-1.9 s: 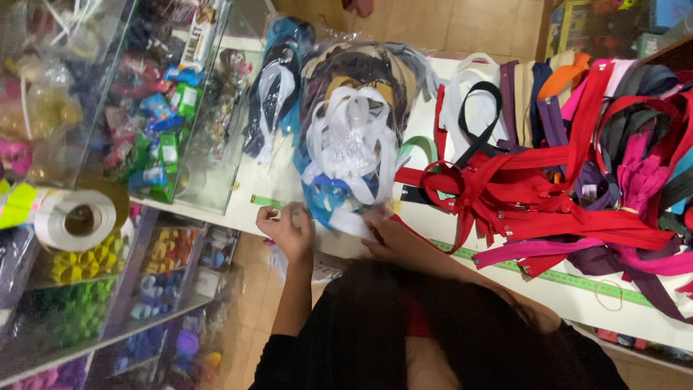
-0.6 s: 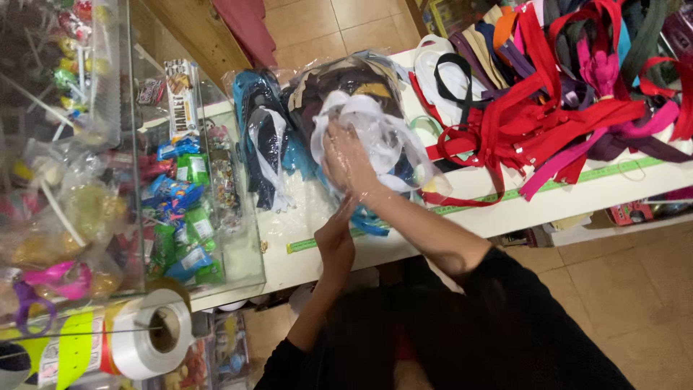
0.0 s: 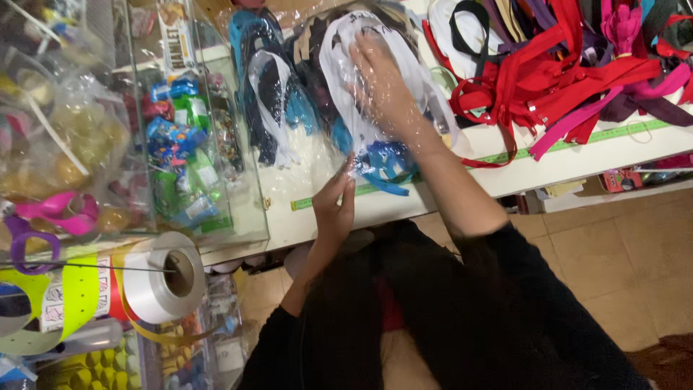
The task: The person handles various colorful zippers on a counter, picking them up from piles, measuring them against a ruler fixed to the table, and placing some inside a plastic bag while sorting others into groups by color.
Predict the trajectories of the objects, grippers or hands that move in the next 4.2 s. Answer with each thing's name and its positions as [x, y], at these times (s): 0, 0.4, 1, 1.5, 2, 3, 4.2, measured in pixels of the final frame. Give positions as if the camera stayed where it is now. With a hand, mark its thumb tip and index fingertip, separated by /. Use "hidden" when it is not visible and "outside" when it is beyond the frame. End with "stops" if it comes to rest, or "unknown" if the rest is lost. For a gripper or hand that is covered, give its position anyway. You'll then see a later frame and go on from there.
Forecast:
bunch of white zippers: [379, 65] [409, 70] stops
bunch of light blue zippers: [381, 165] [354, 123] [354, 68] [366, 74] [369, 45] [373, 58] [373, 58]
left hand: [351, 181]/[350, 159] [343, 182]/[355, 164] [335, 203]/[360, 177] [344, 186]/[357, 171] [344, 189]/[356, 176] [344, 190]/[353, 173] [393, 211]/[395, 216]
right hand: [346, 89]/[354, 38] [374, 142]/[358, 121] [360, 7]/[354, 14] [364, 17]/[370, 8] [352, 82]/[345, 58] [389, 122]/[403, 86] [466, 172]/[446, 180]

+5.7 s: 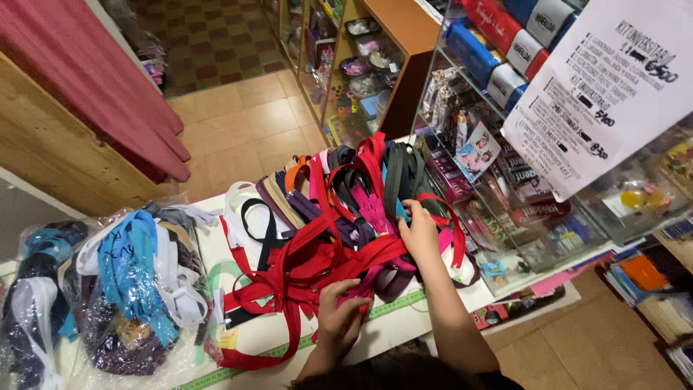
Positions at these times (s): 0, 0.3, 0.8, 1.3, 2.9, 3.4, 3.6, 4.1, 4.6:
turquoise zipper: [398, 206] [400, 176] [399, 232] [288, 290] outside outside outside outside outside
left hand: [359, 302]/[368, 300] [367, 295]/[377, 293] [380, 265]/[396, 255] [297, 286]/[303, 284] outside unknown
right hand: [401, 217]/[405, 202] [418, 210]/[415, 200] [416, 271]/[402, 267] [369, 351]/[357, 349] [307, 367]/[307, 371] [307, 368]/[295, 374] [310, 368]/[295, 371] [311, 364]/[293, 366] [299, 365]/[291, 367]

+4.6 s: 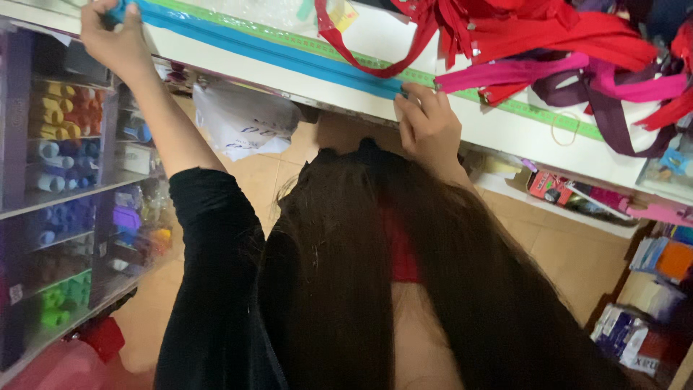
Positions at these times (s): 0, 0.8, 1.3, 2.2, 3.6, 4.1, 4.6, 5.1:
turquoise zipper: [265, 51] [313, 30] [200, 60] outside outside outside outside outside
left hand: [134, 8]/[118, 9] [297, 108]/[292, 95] [182, 101]/[161, 99] outside outside outside outside outside
right hand: [406, 103]/[398, 100] [301, 111]/[305, 108] [246, 124]/[227, 111] [116, 42]/outside [165, 63]/[139, 26] outside outside outside

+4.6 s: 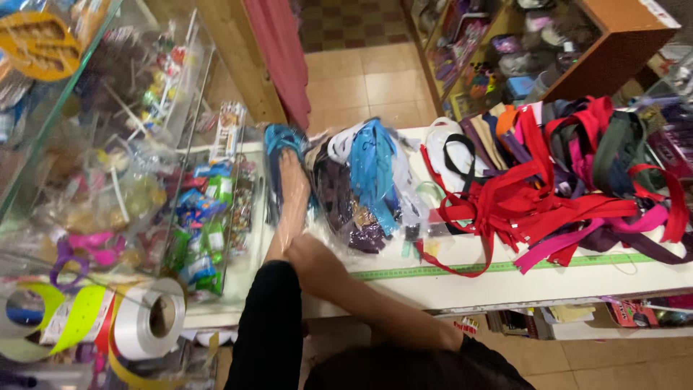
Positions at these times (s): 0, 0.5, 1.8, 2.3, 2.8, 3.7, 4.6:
narrow clear plastic bag of zippers: [288, 184] [304, 188] [344, 191] stops
turquoise zipper: [284, 143] [306, 145] [358, 167] stops
bright pink zipper: [590, 227] [590, 227] [587, 228] [585, 227] [576, 227] [593, 226] [600, 223]
left hand: [297, 150]/[284, 135] [317, 178]/[294, 143] [506, 312]/[488, 274] [540, 306]/[519, 266] [536, 294]/[519, 269] [540, 280]/[531, 251] [521, 262]/[519, 251]
right hand: [291, 262]/[290, 261] [307, 281]/[303, 269] [560, 251]/[556, 250] [540, 255]/[538, 258] [528, 263]/[522, 262] [545, 244]/[536, 240] [550, 247]/[544, 243]

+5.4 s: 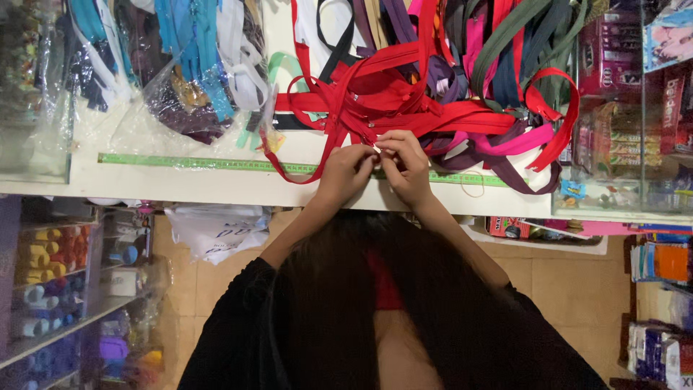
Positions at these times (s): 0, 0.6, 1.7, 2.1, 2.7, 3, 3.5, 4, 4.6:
bright pink zipper: [460, 139] [428, 126] [425, 152] stops
purple zipper: [444, 78] [444, 78] [435, 79] [409, 75] [298, 119] [303, 118] [284, 141] [245, 185] [289, 167]
left hand: [374, 159]/[376, 154] [356, 143]/[345, 108] [376, 158]/[372, 128] [372, 154]/[368, 130] [282, 187]/[284, 175] [274, 216]/[281, 211] [264, 233]/[263, 220] [159, 206]/[165, 194] [248, 209]/[253, 180]
right hand: [382, 152]/[376, 146] [440, 149]/[430, 147] [440, 93]/[453, 65] [409, 82]/[413, 68] [277, 152]/[271, 126] [299, 116]/[294, 105] [281, 156]/[286, 141] [306, 178]/[305, 170] [272, 185]/[281, 201]

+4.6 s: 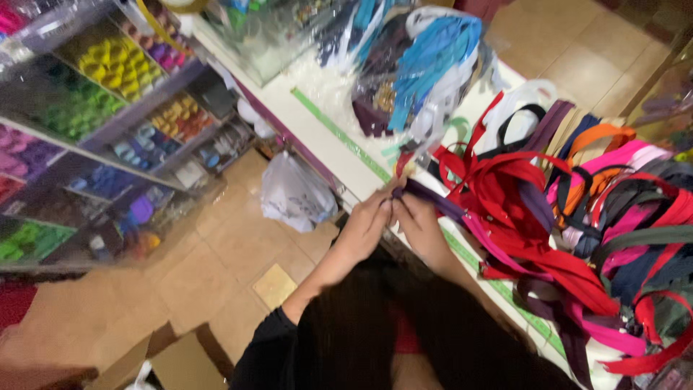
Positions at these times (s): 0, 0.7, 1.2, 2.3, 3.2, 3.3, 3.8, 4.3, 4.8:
purple zipper: [428, 197] [433, 196] [372, 179] [366, 179] [361, 159] [367, 160] [350, 151] [345, 147] [352, 155]
red zipper: [405, 163] [405, 163] [405, 163] [405, 163] [444, 191] [458, 187] [438, 188] stops
left hand: [388, 199]/[403, 185] [397, 220]/[404, 191] [316, 149]/[323, 156] [385, 197]/[385, 198] [322, 131]/[319, 130] [318, 131]/[316, 129] [306, 120]/[306, 119] [306, 112]/[304, 115] [314, 123]/[309, 128]
right hand: [397, 199]/[391, 214] [397, 210]/[397, 225] [423, 206]/[424, 221] [396, 229]/[399, 224] [415, 207]/[415, 198] [418, 206]/[428, 188] [402, 212]/[397, 195] [378, 213]/[378, 188] [379, 209]/[378, 188]

